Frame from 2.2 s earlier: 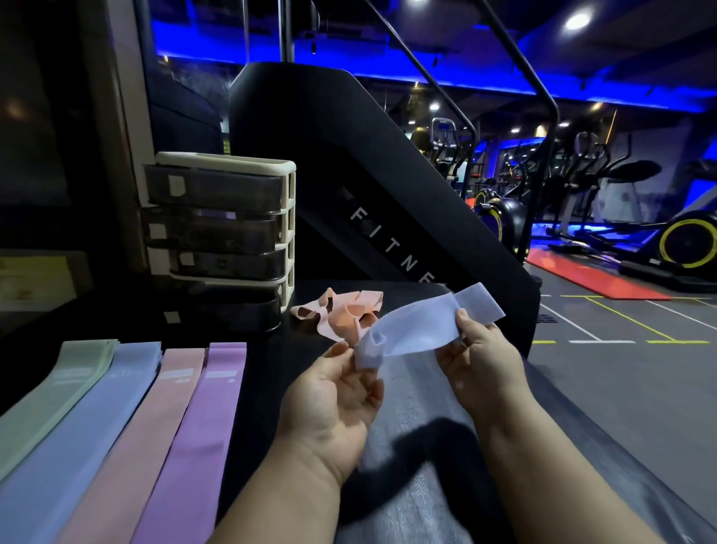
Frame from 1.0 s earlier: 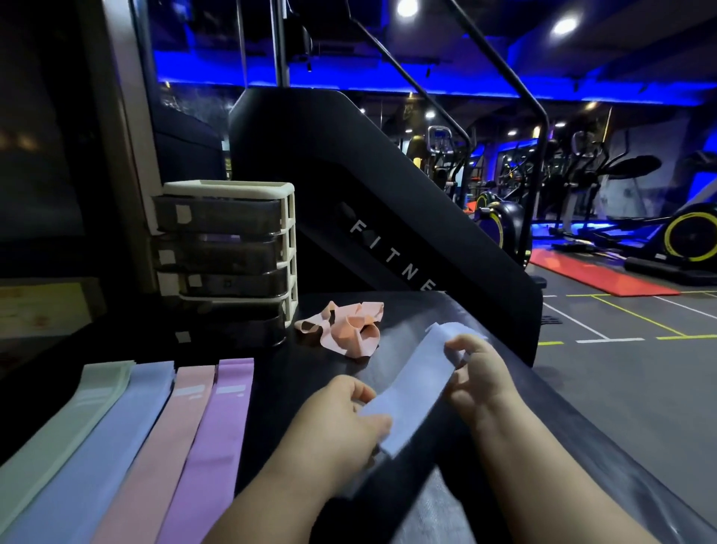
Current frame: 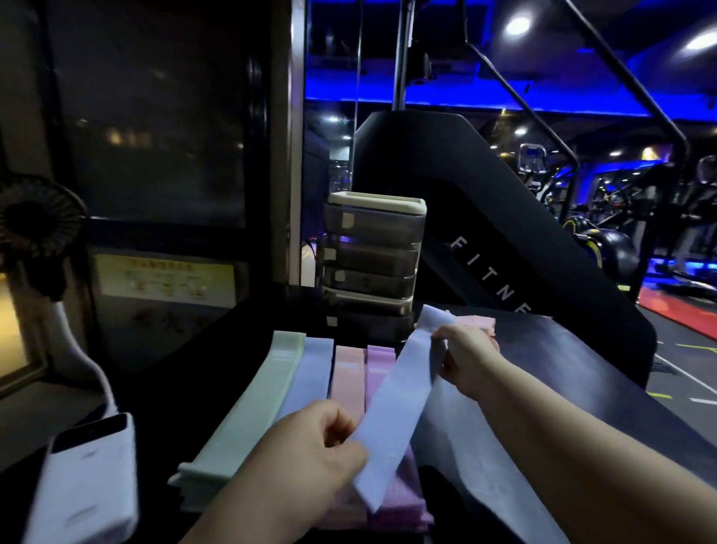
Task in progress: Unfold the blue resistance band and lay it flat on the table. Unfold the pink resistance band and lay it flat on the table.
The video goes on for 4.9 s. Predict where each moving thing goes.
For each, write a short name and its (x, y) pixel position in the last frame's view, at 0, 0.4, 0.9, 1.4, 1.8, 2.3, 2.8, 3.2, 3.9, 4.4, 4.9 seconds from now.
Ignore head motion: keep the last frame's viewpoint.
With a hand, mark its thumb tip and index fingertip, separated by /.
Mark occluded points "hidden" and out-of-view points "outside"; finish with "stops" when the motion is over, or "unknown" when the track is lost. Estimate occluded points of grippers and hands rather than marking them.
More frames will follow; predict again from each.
blue resistance band: (399, 404) (329, 403) (308, 411) (304, 410) (301, 409) stops
pink resistance band: (444, 330) (444, 330) (444, 330) (444, 330) (444, 330) (444, 330) (444, 330) (444, 330) (465, 342) (485, 353) (517, 430)
pink resistance band: (476, 324) (476, 324) (476, 324) (476, 324) (476, 324) (476, 324) (476, 324) (476, 324) (476, 329) (539, 359) (596, 420)
left hand: (366, 441)/(352, 448) (294, 424)/(266, 427) (277, 420)/(248, 426) unknown
right hand: (432, 341)/(444, 328) (351, 338)/(355, 335) (322, 350)/(333, 345) unknown

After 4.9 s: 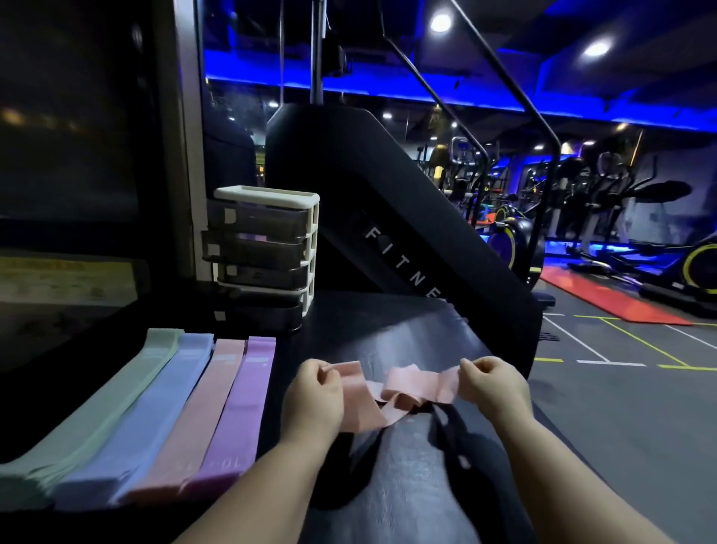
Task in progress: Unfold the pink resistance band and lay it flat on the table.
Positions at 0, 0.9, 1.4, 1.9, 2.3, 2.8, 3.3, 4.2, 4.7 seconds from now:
pink resistance band: (358, 402) (356, 404) (372, 360) (363, 376) (356, 369) (366, 365) (364, 359) (417, 376) (404, 373)
pink resistance band: (421, 386) (439, 387) stops
left hand: (327, 370)/(333, 372) (332, 348)/(334, 349) (365, 342)/(364, 330) (350, 334)/(349, 323) (340, 340)/(343, 317) (353, 341)/(350, 321) (340, 358)/(354, 339) (367, 398)/(357, 368) (350, 401)/(348, 381)
right hand: (465, 361)/(464, 381) (355, 364)/(358, 373) (369, 333)/(366, 330) (373, 343)/(378, 335) (357, 372)/(363, 347) (367, 349)/(368, 340) (389, 331)/(390, 333) (454, 328)/(457, 307) (456, 337)/(450, 322)

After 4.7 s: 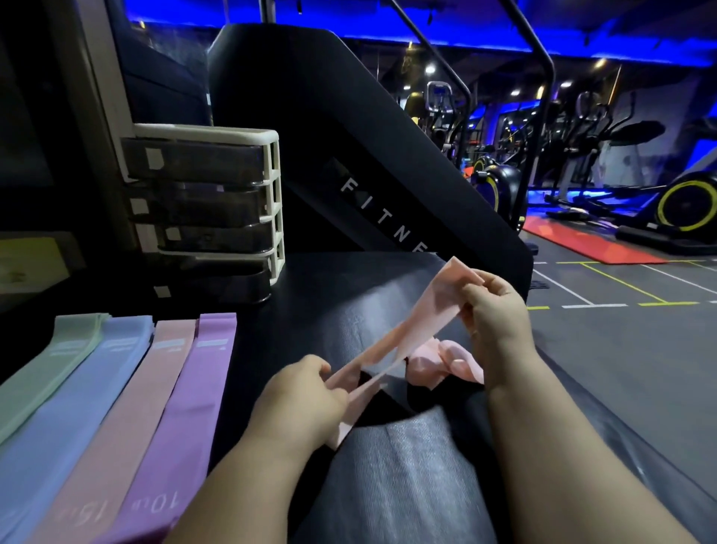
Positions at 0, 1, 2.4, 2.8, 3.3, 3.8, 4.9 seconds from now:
pink resistance band: (401, 342) (414, 347) (437, 349) (425, 331) (395, 353) (283, 373) (132, 415)
left hand: (335, 387)/(331, 360) (340, 332)/(361, 330) (380, 397)/(374, 364) (347, 356)/(355, 364) (310, 380)/(316, 400) (145, 455)/(130, 472) outside
right hand: (463, 293)/(455, 275) (482, 279)/(477, 265) (511, 285)/(515, 278) (514, 286)/(518, 281) (482, 288)/(482, 287) (376, 280)/(371, 272) (200, 303)/(197, 289)

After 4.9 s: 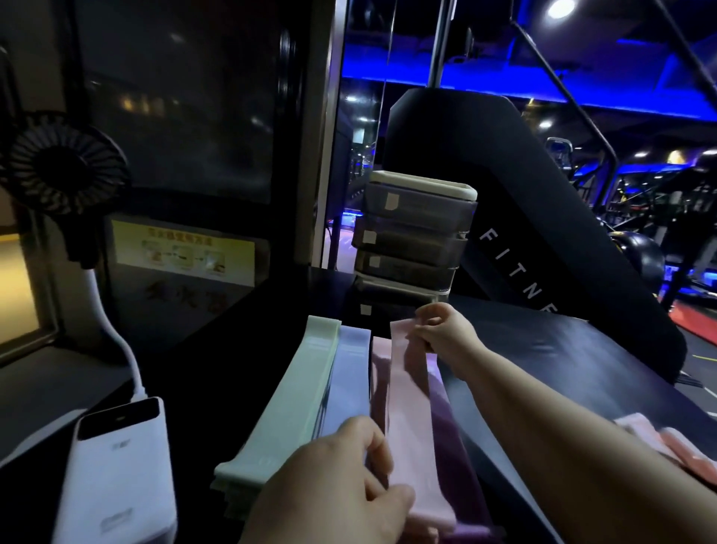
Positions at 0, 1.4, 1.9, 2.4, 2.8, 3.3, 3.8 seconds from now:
pink resistance band: (411, 421) (397, 439) (395, 435) stops
pink resistance band: (670, 443) (670, 443) (670, 443) (670, 443) (670, 443) (640, 436) (651, 446)
left hand: (415, 465)/(383, 455) (397, 475)/(373, 471) (386, 488)/(370, 483) (413, 464)/(385, 467) (619, 485)/(580, 476) (632, 464)/(617, 452) (628, 425)/(614, 405)
right hand: (415, 329)/(415, 317) (391, 349)/(403, 346) (390, 351)/(402, 343) (449, 354)/(472, 365) (592, 382)/(614, 401) (625, 439)/(647, 434) (630, 387)/(635, 390)

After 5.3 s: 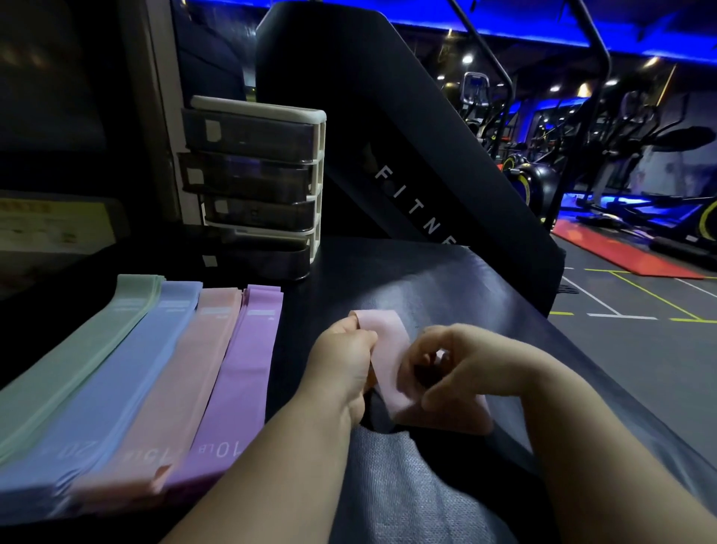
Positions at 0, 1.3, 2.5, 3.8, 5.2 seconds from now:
pink resistance band: (406, 381) (432, 336) (423, 335) (423, 328) (417, 303)
left hand: (369, 347)/(392, 325) (407, 312)/(371, 300) (419, 311)/(417, 316) (402, 307)/(415, 315) (391, 326)/(356, 308)
right hand: (423, 409)/(401, 374) (433, 295)/(441, 296) (430, 288)/(406, 307) (451, 283)/(436, 287) (433, 296)/(425, 294)

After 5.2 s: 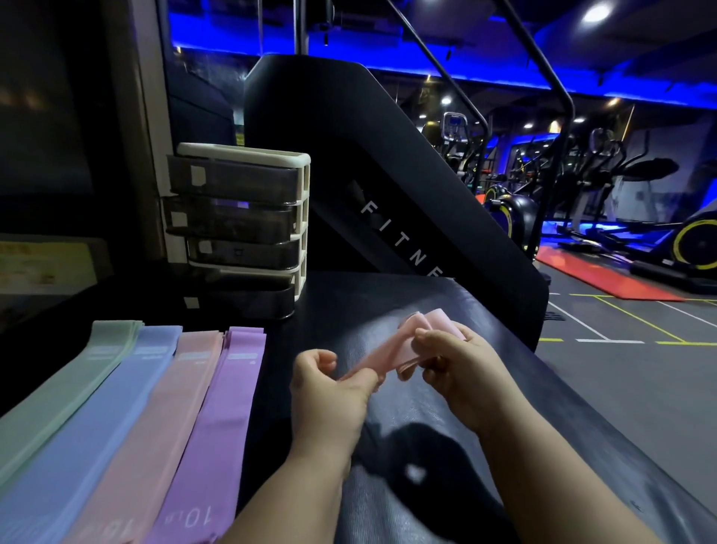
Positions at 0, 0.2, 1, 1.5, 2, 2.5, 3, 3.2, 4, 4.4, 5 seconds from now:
pink resistance band: (398, 348) (393, 351) (400, 345) (420, 360) (433, 354) (429, 362) (419, 376) (415, 381) (398, 411) (347, 417) (204, 413)
left hand: (374, 370)/(338, 351) (358, 368)/(325, 352) (367, 351)/(381, 342) (422, 383)/(395, 362) (398, 379)/(406, 362) (389, 399)/(398, 355) (415, 376)/(401, 393) (410, 378)/(403, 403) (325, 450)/(329, 472) (269, 486)/(253, 510) (80, 507)/(49, 501)
right hand: (414, 338)/(407, 334) (412, 343)/(405, 336) (418, 342)/(413, 341) (436, 336)/(430, 330) (449, 325)/(445, 316) (448, 325)/(443, 322) (420, 340)/(409, 331) (423, 344)/(412, 332) (452, 338)/(453, 339) (397, 327)/(398, 325) (284, 317)/(277, 314)

